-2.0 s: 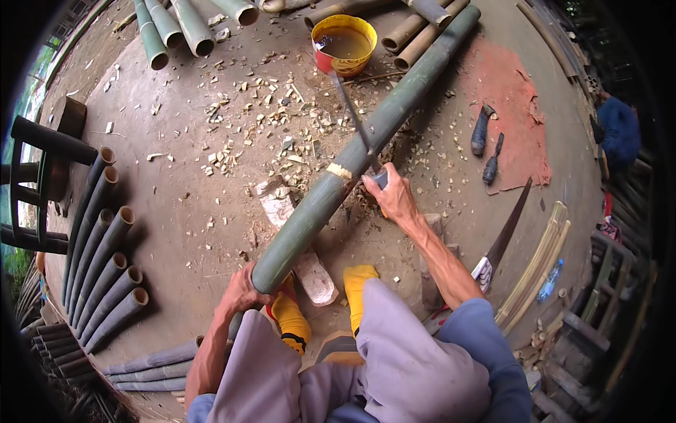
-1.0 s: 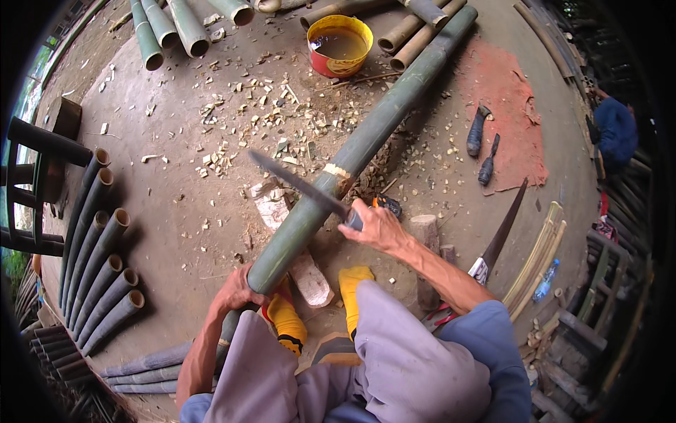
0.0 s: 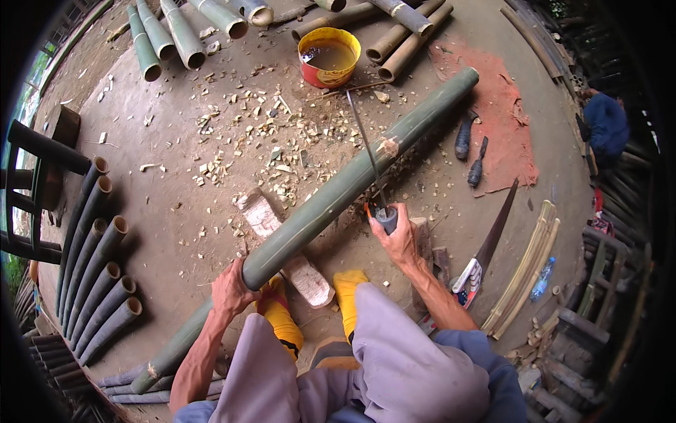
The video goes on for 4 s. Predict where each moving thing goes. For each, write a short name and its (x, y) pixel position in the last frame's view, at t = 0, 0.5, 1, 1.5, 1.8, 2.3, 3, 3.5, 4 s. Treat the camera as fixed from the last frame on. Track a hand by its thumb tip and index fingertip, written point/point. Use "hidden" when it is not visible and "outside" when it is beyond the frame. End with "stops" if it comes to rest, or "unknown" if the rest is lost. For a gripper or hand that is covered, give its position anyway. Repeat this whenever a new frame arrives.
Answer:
green bamboo pole: (301, 225) (285, 244) (287, 244) (286, 240) (289, 239) (293, 236) stops
machete with dark handle: (370, 157) (318, 192) (307, 209) (299, 218) (307, 216) (356, 167) (312, 205) (320, 198) (367, 153)
left hand: (258, 297)/(245, 264) (223, 329)/(208, 302) (228, 300)/(216, 280) (231, 302)/(219, 279) (234, 305)/(222, 282) (241, 307)/(230, 281) (239, 301)/(227, 279) (241, 309)/(230, 284) (244, 300)/(229, 277)
right hand: (372, 220)/(388, 207) (339, 249)/(351, 231) (343, 239)/(356, 227) (337, 255)/(348, 245) (343, 255)/(355, 243) (361, 214)/(373, 210) (357, 229)/(368, 221) (347, 239)/(358, 229) (359, 202)/(373, 198)

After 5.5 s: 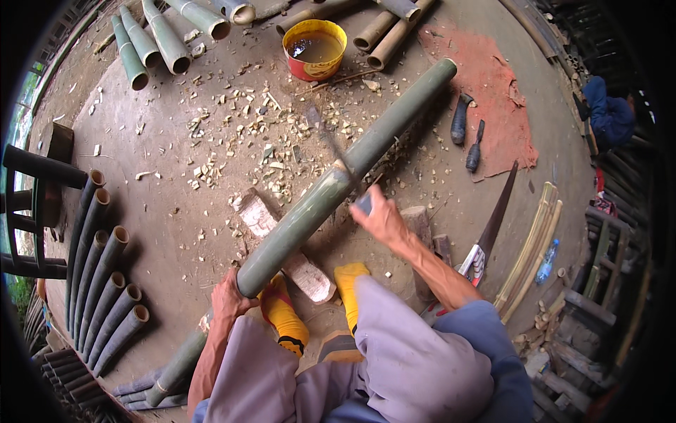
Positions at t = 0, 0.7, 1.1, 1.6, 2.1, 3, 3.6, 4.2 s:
green bamboo pole: (296, 224) (297, 223) (300, 220) (299, 223) (299, 221) (293, 219) (291, 246) (292, 265)
machete with dark handle: (340, 159) (309, 206) (365, 142) (359, 145) (308, 206) (304, 207) (489, 163) (478, 185)
left hand: (255, 301)/(241, 275) (254, 299)/(238, 272) (262, 299)/(243, 276) (259, 300)/(246, 278) (255, 298)/(249, 275) (247, 302)/(248, 282) (259, 304)/(245, 280) (258, 314)/(246, 281)
right hand: (354, 207)/(367, 201) (355, 230)/(368, 216) (370, 198)/(384, 190) (369, 200)/(381, 192) (357, 224)/(370, 214) (354, 226)/(367, 215) (479, 194)/(498, 182) (537, 150)/(529, 149)

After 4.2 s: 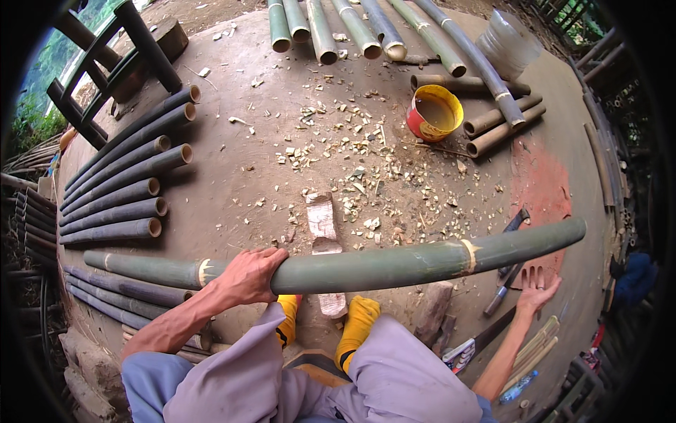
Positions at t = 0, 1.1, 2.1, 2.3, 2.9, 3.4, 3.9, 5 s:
green bamboo pole: (322, 273) (318, 228) (296, 128) (256, 111) (219, 98) (219, 98) (219, 98) (264, 84)
dark purple bamboo pole: (132, 289) (132, 289) (132, 289) (132, 289) (132, 289) (117, 290) (119, 265) (169, 238)
pale notched wooden block: (326, 252) (326, 252) (326, 252) (326, 252) (326, 252) (329, 253) (327, 249) (306, 272)
left hand: (275, 294)/(283, 261) (369, 285)/(403, 277) (338, 238)/(346, 216) (376, 261)/(385, 244) (229, 278)/(230, 252) (192, 298)/(194, 279) (278, 243)/(274, 229) (279, 278)/(278, 259)
right hand: (561, 278)/(554, 276) (530, 380)/(521, 381) (432, 270)/(427, 267) (372, 244)/(366, 235) (374, 262)/(381, 253) (342, 281)/(361, 249) (332, 292)/(356, 255) (319, 192)/(321, 149)

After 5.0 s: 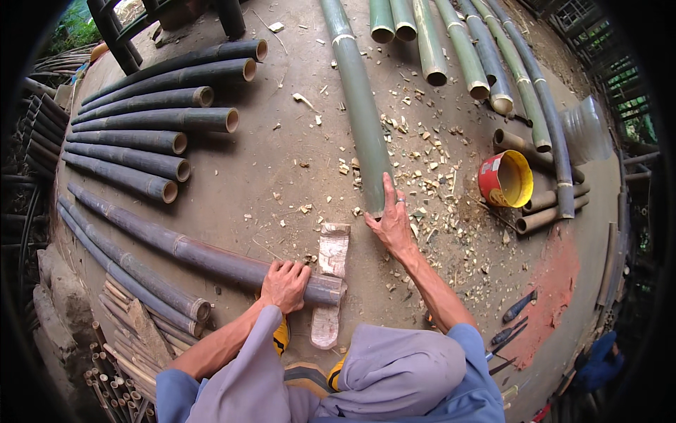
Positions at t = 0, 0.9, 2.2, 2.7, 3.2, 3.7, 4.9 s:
green bamboo pole: (354, 79) (297, 1) (297, 1) (297, 1) hidden hidden hidden
machete with dark handle: (505, 343) (505, 343) hidden (354, 283) (344, 293) (343, 302) (316, 297)
dark purple bamboo pole: (195, 252) (218, 286) (174, 293) (170, 300) (191, 287) stops
left hand: (297, 292)/(303, 275) (285, 295)/(298, 260) (292, 272)/(296, 261) (276, 293)/(283, 269) (265, 287)/(267, 272) stops
right hand: (367, 217)/(389, 176) (426, 324)/(433, 312) (463, 324)/(481, 316) (382, 310)/(392, 293) (382, 317)/(387, 300) (375, 322)/(384, 308) (359, 324)/(372, 311)

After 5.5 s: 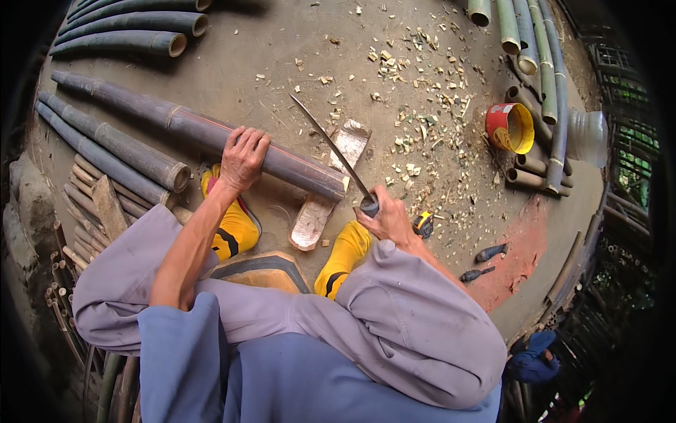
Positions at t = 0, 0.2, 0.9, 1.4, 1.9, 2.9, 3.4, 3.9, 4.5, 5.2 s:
machete with dark handle: (336, 151) (329, 161) (336, 161) (335, 164) (340, 167) (339, 151) (339, 164) (347, 147) (344, 160) (337, 159)
left hand: (258, 152)/(267, 138) (259, 152)/(268, 136) (256, 168)/(272, 140) (257, 169)/(272, 144) (259, 166)/(273, 141) (260, 169)/(273, 145) (261, 170)/(276, 144) (263, 157)/(274, 141) (260, 170)/(273, 146) (261, 165)/(275, 140)

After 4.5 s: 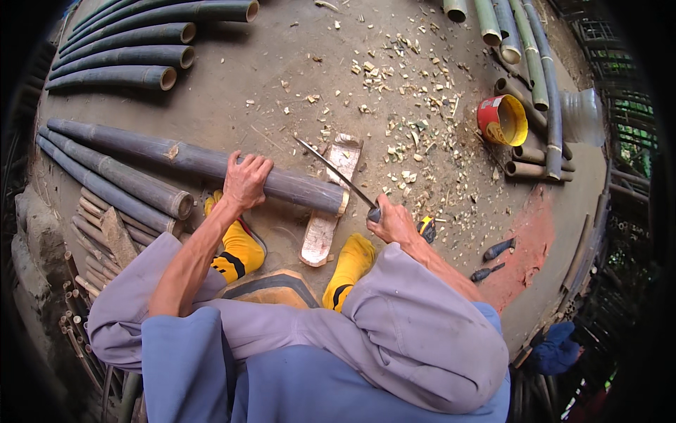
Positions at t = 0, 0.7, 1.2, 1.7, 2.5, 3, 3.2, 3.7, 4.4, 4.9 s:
machete with dark handle: (338, 174) (331, 174) (342, 188) (332, 171) (333, 184) (334, 169) (340, 176) (335, 169) (334, 164) (344, 176)

